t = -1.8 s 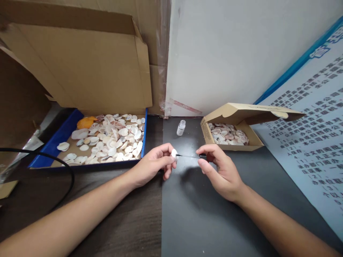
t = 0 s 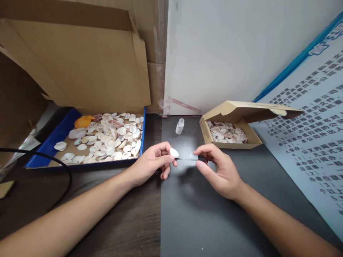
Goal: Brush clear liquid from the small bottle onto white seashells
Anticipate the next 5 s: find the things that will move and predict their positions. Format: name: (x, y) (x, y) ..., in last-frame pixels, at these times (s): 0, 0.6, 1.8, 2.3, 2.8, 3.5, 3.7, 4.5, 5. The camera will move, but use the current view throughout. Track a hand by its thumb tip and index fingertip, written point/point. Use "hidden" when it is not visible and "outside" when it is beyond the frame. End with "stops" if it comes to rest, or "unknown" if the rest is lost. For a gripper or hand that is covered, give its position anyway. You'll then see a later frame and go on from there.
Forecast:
left hand: (179, 157)/(171, 157) (179, 157)/(171, 157) (178, 156)/(171, 159) (180, 157)/(174, 157) (183, 158)/(175, 160) (185, 161)/(177, 163) stops

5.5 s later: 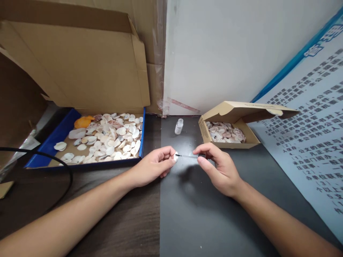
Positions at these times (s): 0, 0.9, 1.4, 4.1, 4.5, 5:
white seashell: (176, 156) (175, 157) (174, 164) hidden hidden hidden
left hand: (181, 159)/(174, 163) (180, 160)/(173, 164) (173, 165)/(169, 173) unknown

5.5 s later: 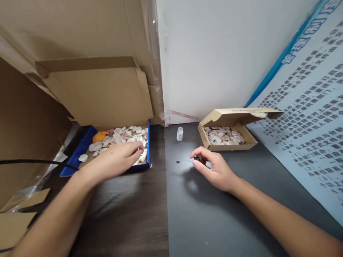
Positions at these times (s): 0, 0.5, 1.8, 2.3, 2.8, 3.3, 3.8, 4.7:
small brush with black cap handle: (191, 161) (189, 162) (190, 161) (190, 161) (191, 160) (200, 151) (195, 153) (194, 151)
white seashell: hidden hidden hidden hidden (149, 151) (183, 154) (178, 152) (178, 152)
right hand: (193, 161)/(192, 161) (192, 162)/(191, 162) (192, 162)/(191, 162) (193, 162)/(191, 162) (194, 160)/(192, 160) (202, 151)/(198, 151) (198, 157)/(196, 154) (196, 157)/(194, 154)

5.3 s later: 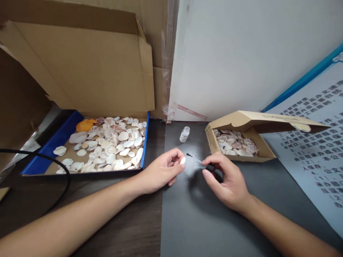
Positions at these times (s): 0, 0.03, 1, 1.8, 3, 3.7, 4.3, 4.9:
small brush with black cap handle: (203, 163) (203, 163) (204, 168) (204, 169) (205, 168) (203, 173) stops
left hand: (191, 163)/(181, 165) (191, 163)/(181, 165) (194, 167)/(182, 167) stops
right hand: (204, 171)/(203, 169) (204, 171)/(204, 169) (206, 175)/(204, 172) stops

